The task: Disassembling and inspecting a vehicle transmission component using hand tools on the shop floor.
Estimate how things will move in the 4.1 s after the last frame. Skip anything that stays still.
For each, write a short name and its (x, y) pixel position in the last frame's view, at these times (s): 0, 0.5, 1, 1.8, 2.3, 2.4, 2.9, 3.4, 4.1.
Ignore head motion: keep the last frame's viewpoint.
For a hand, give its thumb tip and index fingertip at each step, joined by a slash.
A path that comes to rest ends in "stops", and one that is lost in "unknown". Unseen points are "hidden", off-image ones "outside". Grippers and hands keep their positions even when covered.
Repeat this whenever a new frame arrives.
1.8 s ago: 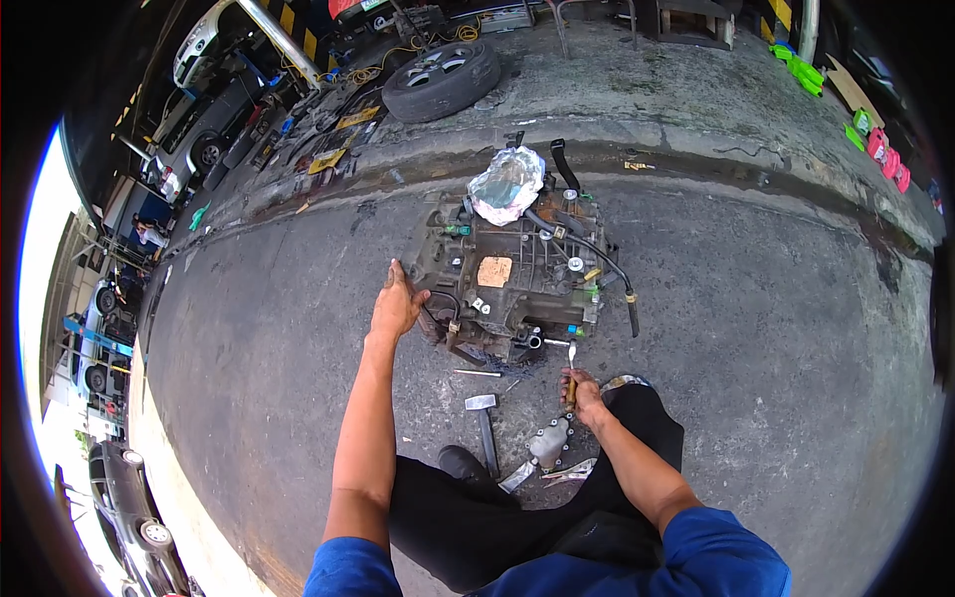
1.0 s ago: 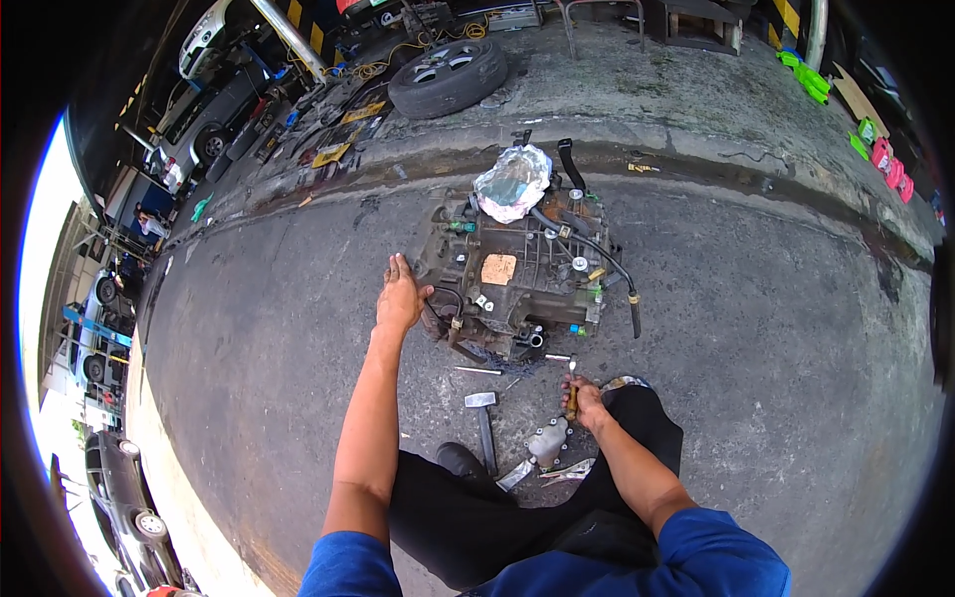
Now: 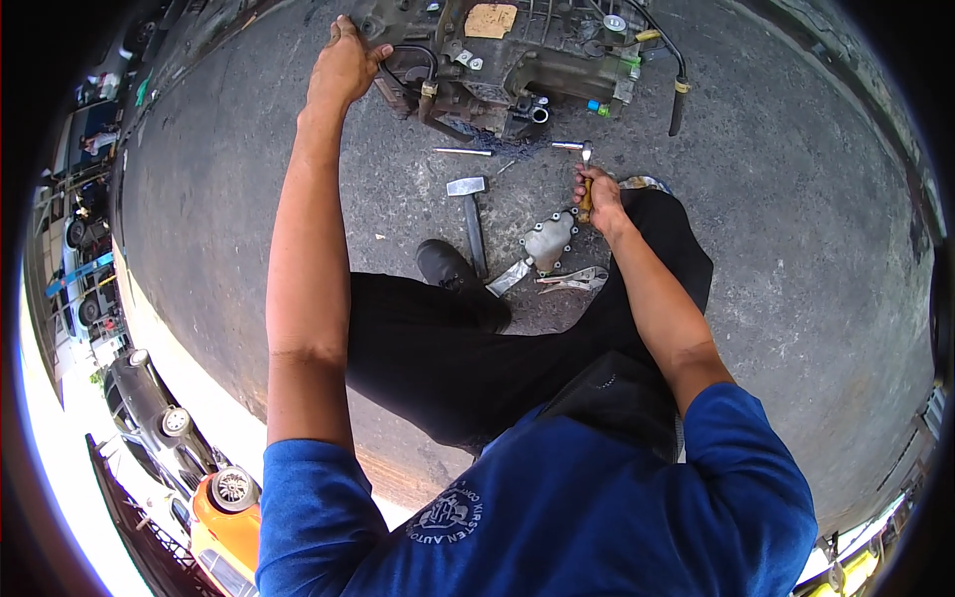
ratchet wrench with yellow-brown handle and socket: (586, 182) (574, 160) (561, 143) (563, 143) (578, 155) (575, 154) (559, 149) (552, 149) (569, 156)
right hand: (585, 170)/(578, 166) (576, 139)/(564, 140) (564, 124)/(552, 126) (566, 116)/(555, 140) (584, 133)/(566, 155) (584, 131)/(565, 152) (565, 120)/(551, 141) (557, 124)/(541, 147) (575, 128)/(558, 152)

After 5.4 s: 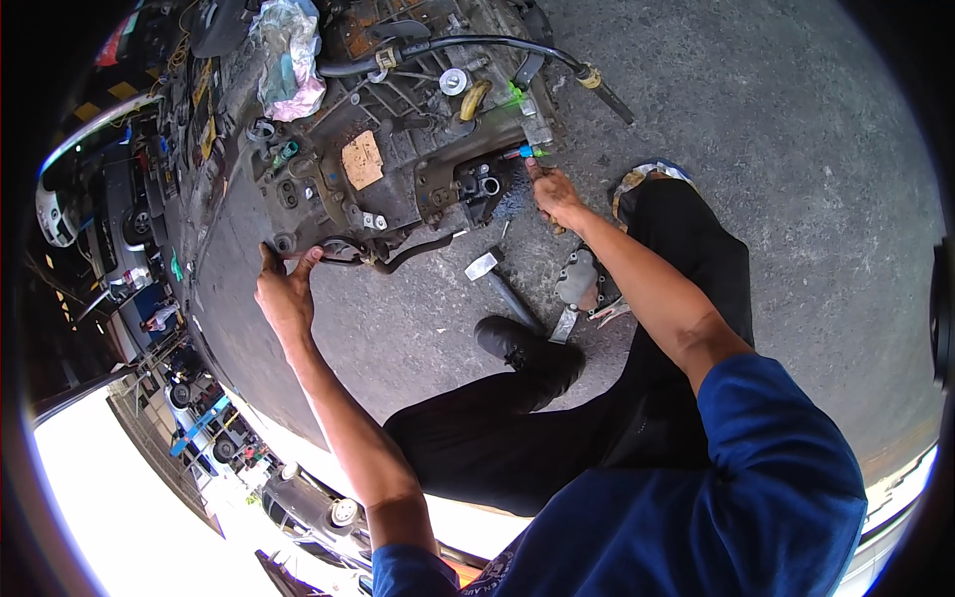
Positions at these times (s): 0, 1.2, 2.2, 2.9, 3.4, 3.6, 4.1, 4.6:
ratchet wrench with yellow-brown handle and socket: (542, 193) (548, 192) (537, 188) (549, 197) (551, 183) (553, 177) (560, 162) (562, 179)
right hand: (528, 157)/(534, 194) (530, 165)/(537, 192) (528, 154)/(520, 168) (520, 166)/(522, 166) (535, 141)/(527, 145) (541, 139)/(523, 152) (541, 130)/(526, 143) (537, 140)/(541, 161)

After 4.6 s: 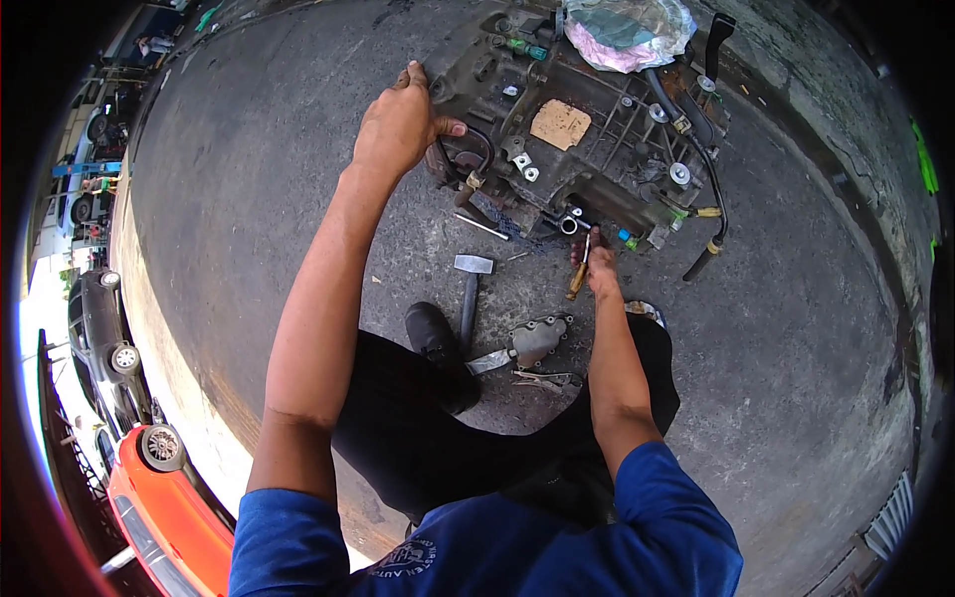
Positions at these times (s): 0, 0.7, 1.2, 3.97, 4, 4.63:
ratchet wrench with yellow-brown handle and socket: (583, 263) (579, 266) (581, 260) (564, 280) (562, 283) (554, 277)
right hand: (597, 224)/(581, 238) (593, 229)/(581, 246) (593, 234)/(585, 241) (579, 247)/(558, 269) (578, 250)/(556, 271) (570, 249)/(552, 262)

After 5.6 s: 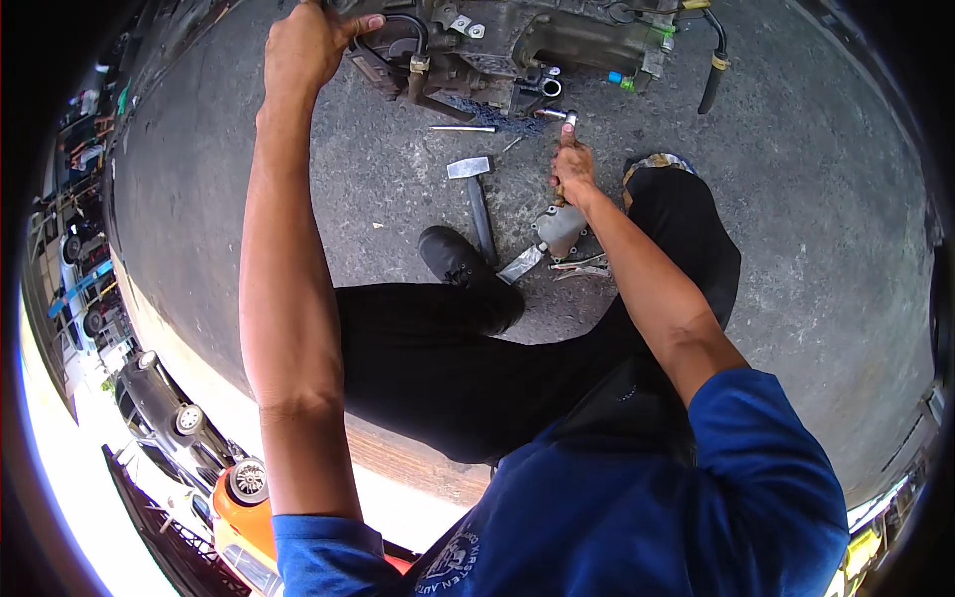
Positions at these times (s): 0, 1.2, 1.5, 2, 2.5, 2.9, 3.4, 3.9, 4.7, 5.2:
ratchet wrench with yellow-brown handle and socket: (566, 157) (569, 164) (558, 172) (567, 174) (564, 165) (564, 172) (566, 176) (559, 173) (572, 172) (556, 145)
left hand: (375, 18)/(318, 10) (381, 18)/(318, 6) (369, 24)/(308, 12) (381, 20)/(302, 1) (377, 19)/(299, 3) (373, 19)/(296, 2) (374, 19)/(303, 1) (374, 20)/(305, 2) (381, 27)/(314, 8) (377, 30)/(311, 10)
right hand: (564, 124)/(556, 151) (569, 131)/(563, 158) (563, 133)/(555, 164) (571, 131)/(564, 164) (565, 128)/(563, 161) (562, 129)/(560, 162) (572, 127)/(560, 160) (572, 130)/(557, 164) (585, 127)/(567, 162) (565, 96)/(550, 131)

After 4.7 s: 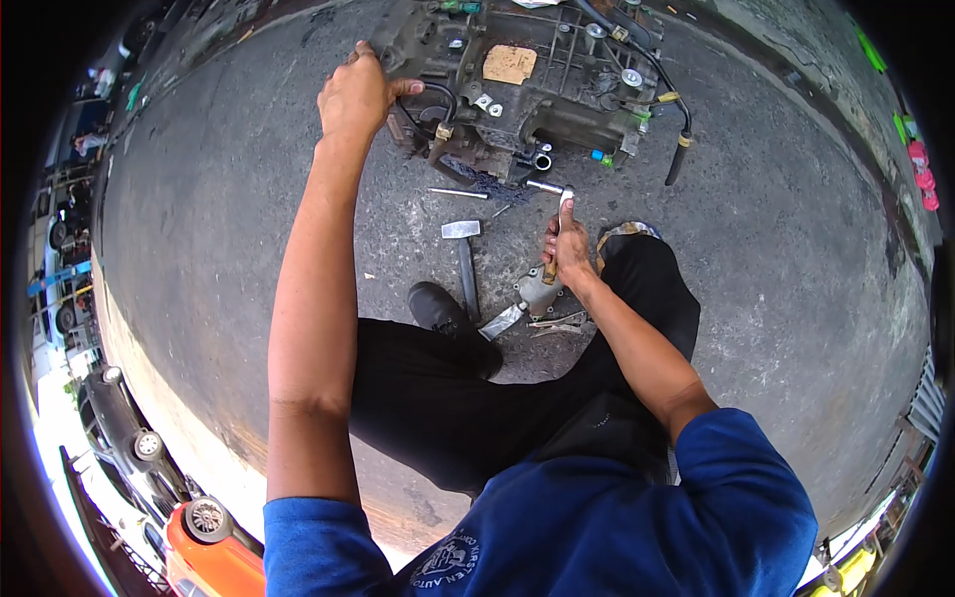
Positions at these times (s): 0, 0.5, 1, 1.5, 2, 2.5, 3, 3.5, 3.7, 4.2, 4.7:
ratchet wrench with yellow-brown handle and socket: (558, 236) (546, 211) (545, 211) (561, 204) (565, 190) (562, 192) (575, 199) (582, 220) (565, 220) stops
left hand: (418, 87)/(364, 54) (415, 88)/(361, 55) (412, 92)/(356, 58) (416, 88)/(359, 50) (411, 88)/(353, 52) (412, 89)/(353, 54) (419, 89)/(357, 40) (329, 127)/(298, 138) (245, 193)/(218, 180) (374, 445)/(390, 422) (136, 333)/(148, 288)
right hand: (572, 197)/(553, 227) (557, 168)/(541, 199) (549, 180)/(532, 209) (564, 176)/(549, 205) (572, 151)/(558, 179) (567, 160)/(550, 187) (584, 164)/(570, 191) (593, 203)/(597, 194) (636, 220)/(638, 206) (700, 270)/(696, 271) (658, 223)/(659, 220)

